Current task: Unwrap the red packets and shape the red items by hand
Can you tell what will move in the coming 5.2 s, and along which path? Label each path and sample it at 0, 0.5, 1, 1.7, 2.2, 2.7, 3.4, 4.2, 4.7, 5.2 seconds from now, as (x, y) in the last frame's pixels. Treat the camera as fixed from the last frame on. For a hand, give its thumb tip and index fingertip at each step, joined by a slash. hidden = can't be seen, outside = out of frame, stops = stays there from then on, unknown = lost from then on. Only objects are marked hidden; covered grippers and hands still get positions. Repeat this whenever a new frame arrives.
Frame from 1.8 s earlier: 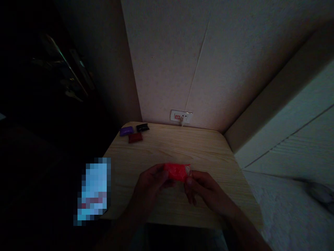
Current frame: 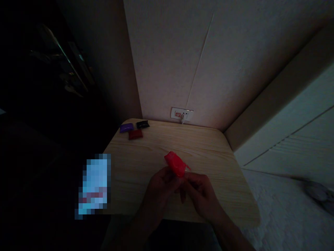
bright red clay packet: (176, 165) (180, 167) (182, 172) (179, 176) (175, 181) (178, 181) (175, 187) (177, 187) (178, 180) (181, 182)
left hand: (182, 177)/(183, 169) (180, 178)/(182, 183) (182, 188)/(178, 195) (181, 181)/(182, 177) (184, 184)/(182, 178) (185, 186)/(183, 177) (175, 180)/(174, 185) (175, 181)/(179, 176) (171, 184)/(174, 172) (166, 179)/(172, 178)
right hand: (177, 180)/(177, 194) (183, 186)/(183, 189) (180, 188)/(184, 196) (176, 192)/(178, 200) (174, 193)/(170, 193) (183, 186)/(183, 180) (176, 195)/(173, 187) (175, 195)/(174, 192) (185, 183)/(188, 187) (189, 183)/(186, 183)

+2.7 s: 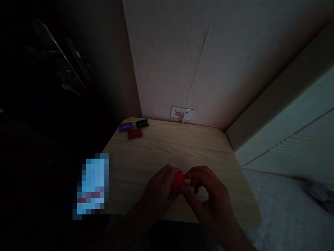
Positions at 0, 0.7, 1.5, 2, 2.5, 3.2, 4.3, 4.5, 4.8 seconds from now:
bright red clay packet: (178, 181) (175, 187) (177, 187) (178, 180) (181, 182) (179, 185) (181, 186) (181, 187) (183, 184)
left hand: (185, 186)/(182, 177) (175, 180)/(174, 185) (174, 181)/(179, 176) (170, 185)/(174, 172) (165, 180)/(171, 178) (165, 180)/(171, 184) (170, 182)/(174, 187) (169, 183)/(170, 190) (169, 181)/(174, 186)
right hand: (183, 187)/(183, 181) (175, 195)/(173, 187) (175, 195)/(173, 192) (185, 184)/(188, 188) (189, 183)/(186, 183) (187, 183)/(176, 178) (189, 183)/(188, 197) (187, 184)/(183, 192) (191, 181)/(195, 194)

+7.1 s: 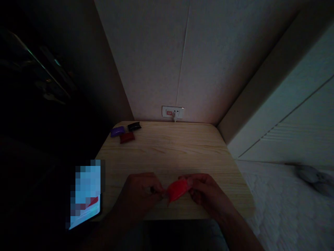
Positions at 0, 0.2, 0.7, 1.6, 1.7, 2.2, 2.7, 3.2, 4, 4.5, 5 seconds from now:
bright red clay packet: (177, 189) (179, 186) (176, 188) (175, 184) (175, 184) (173, 178) (172, 177) (175, 180) (170, 183) (171, 188) (172, 187)
left hand: (162, 191)/(164, 198) (167, 187)/(168, 197) (160, 186)/(159, 193) (167, 188)/(159, 197) (167, 187)/(159, 198) (165, 180)/(166, 192) (165, 171)/(163, 193) (162, 181)/(164, 179) (161, 176)/(163, 177) (164, 180)/(163, 188) (166, 181)/(170, 190)
right hand: (187, 180)/(183, 183) (187, 180)/(187, 189) (184, 189)/(177, 192) (186, 190)/(181, 183) (186, 190)/(180, 184) (184, 187)/(180, 183) (181, 187)/(178, 186) (184, 179)/(183, 191) (184, 183)/(183, 189) (187, 197)/(179, 183) (181, 196)/(175, 189)

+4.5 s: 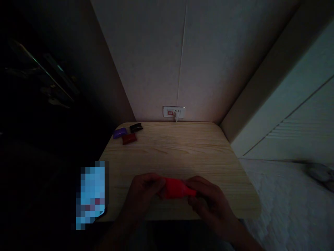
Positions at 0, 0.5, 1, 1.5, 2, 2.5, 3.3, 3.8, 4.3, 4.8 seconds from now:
bright red clay packet: (174, 188) (175, 187) (172, 184) (174, 179) (174, 181) (172, 176) (170, 173) (175, 165) (169, 164) (166, 164)
left hand: (167, 180)/(165, 189) (168, 182)/(173, 190) (161, 175)/(161, 175) (163, 172)/(164, 172) (165, 167)/(163, 174) (167, 157)/(173, 161) (167, 157)/(171, 164) (176, 173)/(175, 167) (166, 166)/(169, 168) (162, 162)/(167, 164)
right hand: (190, 197)/(181, 183) (183, 196)/(178, 189) (184, 199)/(179, 191) (186, 194)/(182, 187) (185, 196)/(183, 189) (171, 161)/(169, 164) (173, 164)/(174, 167) (178, 152)/(184, 163) (179, 168)/(184, 175) (176, 169)/(177, 176)

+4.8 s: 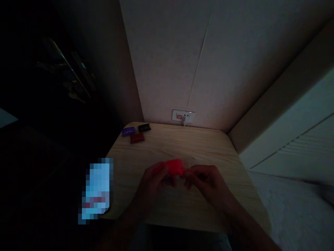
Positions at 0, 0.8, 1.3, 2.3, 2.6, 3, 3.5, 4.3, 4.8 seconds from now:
bright red clay packet: (174, 167) (177, 168) (177, 172) (178, 169) (179, 170) (181, 171) (181, 174) (172, 171) (175, 171)
left hand: (171, 165)/(175, 168) (180, 176)/(180, 166) (183, 184)/(182, 175) (179, 181)/(180, 194) (181, 182)/(181, 186) (182, 182)/(181, 198) (182, 181)/(178, 190) (162, 170)/(165, 179) (175, 175)/(173, 175)
right hand: (184, 174)/(184, 181) (187, 172)/(186, 192) (180, 190)/(182, 197) (180, 185)/(181, 195) (178, 184)/(184, 190) (178, 187)/(180, 196) (181, 192)/(178, 192) (178, 174)/(176, 172) (183, 172)/(182, 172)

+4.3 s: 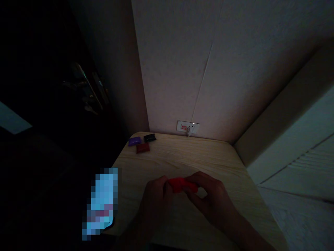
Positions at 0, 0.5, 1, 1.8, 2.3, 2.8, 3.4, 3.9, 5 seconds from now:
bright red clay packet: (178, 185) (181, 184) (186, 201) (185, 190) (187, 190) (186, 186) (185, 193) (186, 187) (189, 185)
left hand: (168, 183)/(171, 193) (181, 189)/(179, 189) (177, 189)/(180, 205) (177, 181)/(176, 200) (180, 185)/(172, 199) (177, 182)/(180, 179) (179, 186)/(173, 191) (175, 179)/(180, 180) (181, 186)/(177, 197)
right hand: (185, 188)/(183, 186) (190, 186)/(189, 185) (193, 192)/(189, 189) (192, 191)/(188, 187) (195, 190)/(190, 193) (196, 189)/(192, 184) (194, 194)/(188, 193) (196, 192)/(193, 188) (199, 186)/(195, 185)

